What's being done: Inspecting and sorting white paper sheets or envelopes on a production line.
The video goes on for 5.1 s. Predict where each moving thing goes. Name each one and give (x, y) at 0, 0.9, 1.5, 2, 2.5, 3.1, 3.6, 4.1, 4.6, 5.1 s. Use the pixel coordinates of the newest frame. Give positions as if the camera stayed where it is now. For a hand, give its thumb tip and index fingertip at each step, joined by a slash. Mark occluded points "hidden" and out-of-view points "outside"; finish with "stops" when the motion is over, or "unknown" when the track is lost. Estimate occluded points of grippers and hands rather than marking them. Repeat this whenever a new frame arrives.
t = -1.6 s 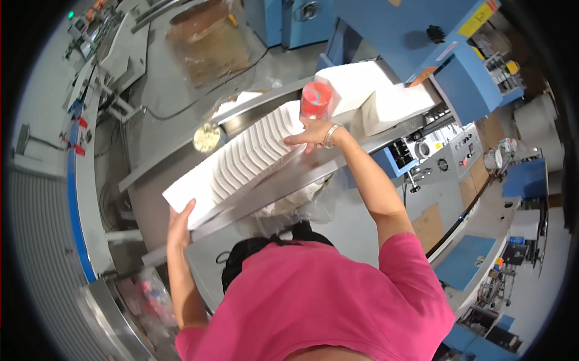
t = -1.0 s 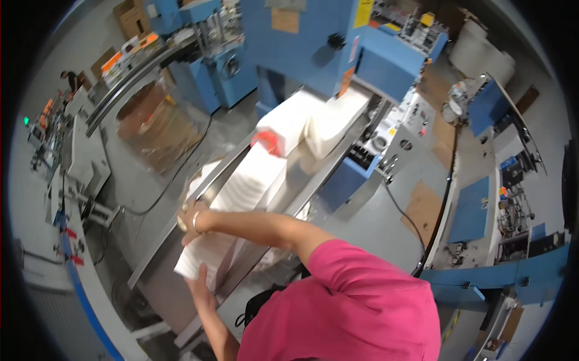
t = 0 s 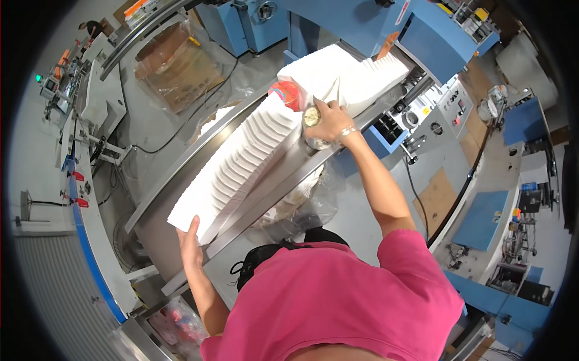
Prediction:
long stack of white folded paper: (237, 167) (237, 167) (236, 166) (236, 166) (237, 166) hidden hidden (232, 172) (210, 200) (205, 207)
metal can with pale yellow top: (315, 126) (318, 128) (316, 128) (321, 114) (322, 115) (322, 115) (322, 114) (335, 105) stops
right hand: (309, 132)/(318, 102) (340, 103)/(344, 103) (313, 135)/(315, 115) (315, 129)/(317, 111) (344, 128)/(344, 122) (345, 117)/(344, 104) (321, 125)/(327, 105) (288, 108)/(290, 96) (259, 140)/(274, 145) (237, 174)/(245, 159)

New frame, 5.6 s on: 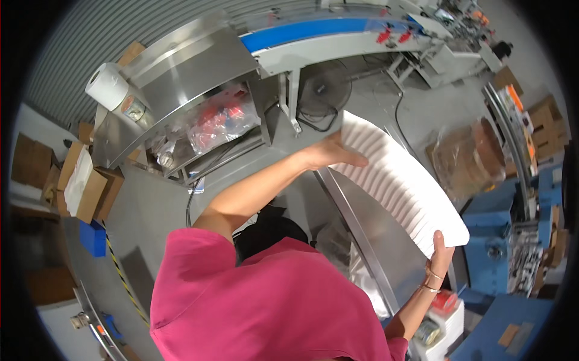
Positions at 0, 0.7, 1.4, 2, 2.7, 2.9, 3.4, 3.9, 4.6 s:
long stack of white folded paper: (403, 183) (196, 78) (193, 76) (184, 84) (191, 63) (189, 64) (189, 65) stops
white folded paper packet: hidden hidden hidden hidden (235, 47) (234, 45) (244, 47) (299, 24) (299, 24)
white folded paper packet: hidden hidden hidden hidden hidden hidden hidden (230, 7) (290, 31)
left hand: (362, 163)/(366, 139) (161, 95)/(169, 102) (218, 74)/(228, 96) (241, 59)/(243, 70) (235, 62)/(226, 53) (232, 65)/(228, 55) (232, 65)/(226, 59) (228, 67)/(227, 60) (222, 70)/(220, 62)
right hand: (436, 233)/(444, 221) (228, 55)/(231, 58) (165, 68)/(166, 62) (196, 49)/(183, 49) (242, 63)/(233, 57) (242, 60)/(233, 52) (252, 54)/(249, 52) (270, 45)/(267, 34) (296, 36)/(306, 30)

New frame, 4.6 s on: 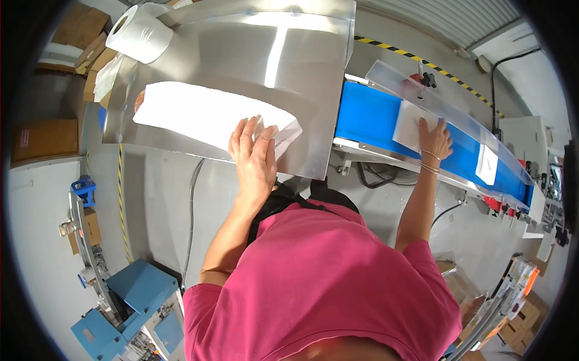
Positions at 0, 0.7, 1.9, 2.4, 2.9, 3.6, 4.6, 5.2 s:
long stack of white folded paper: (215, 115) (211, 114) (208, 111) (199, 111) (199, 110) (197, 107) (188, 105) (190, 107)
white folded paper packet: (415, 127) (523, 190) (523, 190) (523, 190) hidden hidden hidden hidden
white folded paper packet: hidden (370, 115) (498, 170) (498, 170) (498, 170) hidden hidden hidden
white folded paper packet: hidden hidden (404, 122) (437, 135) (437, 135) (437, 135) hidden hidden
white folded paper packet: hidden hidden hidden (302, 126) (518, 187) stops
white folded paper packet: hidden hidden hidden hidden (253, 121) (490, 164) stops
white folded paper packet: hidden hidden hidden hidden hidden (237, 117) (420, 128) (420, 128)
white folded paper packet: hidden hidden hidden hidden hidden hidden (242, 115) (389, 112)
left hand: (270, 143)/(273, 131) (264, 138)/(259, 123) (256, 135)/(259, 121) (254, 133)/(248, 119) (248, 134)/(252, 121) (241, 130)/(246, 117) (239, 129)/(240, 115) (228, 126)/(234, 113)
right hand: (420, 118)/(439, 119) (382, 110)/(388, 113) (403, 117)/(420, 112) (319, 115)/(323, 111) (315, 120)/(319, 97) (358, 111)/(370, 92) (270, 125)/(269, 104) (340, 108)/(352, 88)

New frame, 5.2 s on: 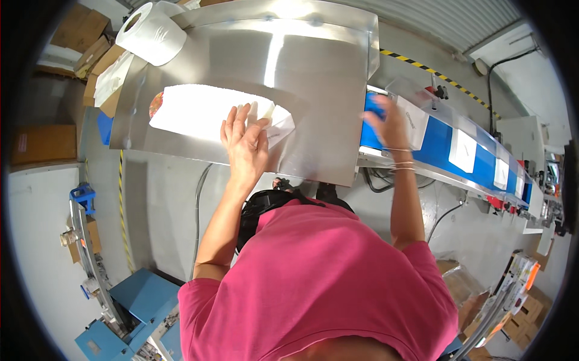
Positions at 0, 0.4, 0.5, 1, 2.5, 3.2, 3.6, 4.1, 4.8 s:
long stack of white folded paper: (219, 113) (209, 111) (213, 112) (207, 108) (204, 110) (197, 111) (195, 110) (195, 110) (191, 106)
white folded paper packet: (281, 124) (308, 120) (341, 117) (501, 174) (501, 174) (501, 174) (501, 174) hidden hidden
white folded paper packet: hidden hidden hidden (269, 117) (466, 154) (466, 154) (466, 154) (466, 154) hidden
white folded paper packet: hidden hidden hidden hidden (389, 122) (426, 139) stops
white folded paper packet: hidden hidden hidden hidden hidden (372, 118) (403, 128) stops
white folded paper packet: hidden hidden hidden hidden hidden hidden (198, 114) (345, 109) (496, 172)
left hand: (259, 134)/(266, 122) (253, 130)/(252, 111) (249, 129)/(251, 112) (252, 132)/(258, 118) (235, 126)/(240, 113) (229, 122)/(231, 108) (230, 125)/(235, 114) (217, 119)/(218, 103) (218, 116)/(213, 101)
right hand: (364, 118)/(375, 99) (319, 119)/(322, 111) (354, 109)/(360, 111) (294, 127)/(291, 103) (389, 112)/(406, 104) (386, 115)/(395, 118) (278, 123)/(279, 97) (369, 108)/(380, 107) (271, 107)/(276, 100)

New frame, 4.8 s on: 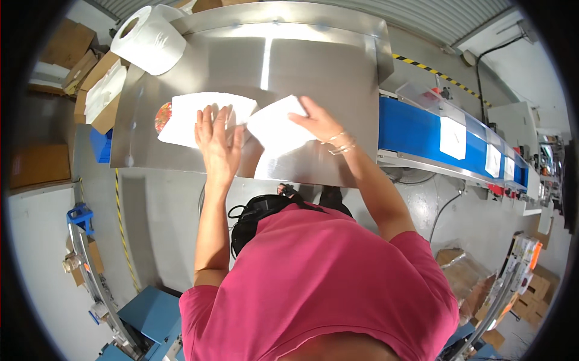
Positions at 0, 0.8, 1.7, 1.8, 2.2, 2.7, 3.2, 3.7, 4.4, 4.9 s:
long stack of white folded paper: (206, 118) (204, 118) (199, 119) (203, 116) (201, 121) (195, 119) (199, 119) (194, 120) stops
white folded paper packet: (280, 125) (485, 159) (485, 159) (485, 159) (485, 159) (485, 159) hidden hidden hidden hidden
white folded paper packet: hidden (237, 130) (438, 137) (438, 137) (438, 137) (438, 137) (438, 137) (438, 137) hidden hidden
white folded paper packet: hidden hidden (204, 131) (214, 129) (369, 115) (488, 160) (488, 160) (488, 160) (488, 160) hidden
white folded paper packet: hidden hidden hidden hidden hidden (197, 128) (343, 113) (491, 161) stops
white folded paper packet: hidden hidden hidden hidden hidden hidden hidden (211, 120) (364, 116) (432, 132)
left hand: (237, 128)/(231, 112) (238, 133)/(239, 120) (228, 131)/(232, 120) (233, 130)/(230, 114) (214, 128)/(215, 113) (219, 132)/(224, 120) (208, 126)/(205, 110) (210, 129)/(212, 117) (197, 125)/(197, 111) (204, 127)/(207, 117)
right hand: (289, 116)/(291, 109) (260, 128)/(255, 106) (266, 127)/(262, 103) (258, 125)/(254, 103) (385, 108)/(394, 112) (254, 122)/(250, 98) (361, 105)/(367, 107) (297, 108)/(299, 87) (376, 108)/(386, 114) (257, 116)/(254, 93)

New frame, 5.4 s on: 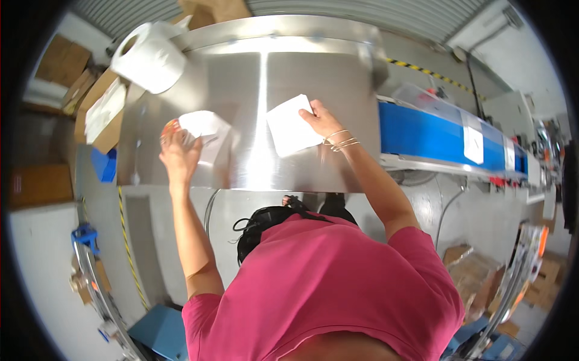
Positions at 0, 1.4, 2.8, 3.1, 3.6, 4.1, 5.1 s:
long stack of white folded paper: (201, 134) (330, 140) (324, 133) (323, 130) (308, 135) (286, 139) (288, 140)
white folded paper packet: (294, 125) (499, 152) (499, 152) hidden hidden hidden hidden
white folded paper packet: hidden (465, 146) (505, 155) (505, 155) (505, 155) (505, 155) hidden
white folded paper packet: hidden hidden (430, 145) (419, 149) (450, 141) (478, 156) (478, 156)
left hand: (200, 140)/(182, 130) (334, 159)/(340, 144) (326, 158)/(331, 143) (327, 153)/(326, 140) (286, 131)/(286, 114) (235, 139)/(232, 130) (262, 159)/(264, 156)
right hand: (298, 113)/(304, 113) (355, 145)/(353, 126) (350, 150)/(342, 128) (359, 144)/(352, 128) (441, 130)/(456, 124) (313, 135)/(311, 119) (306, 129)/(305, 115)

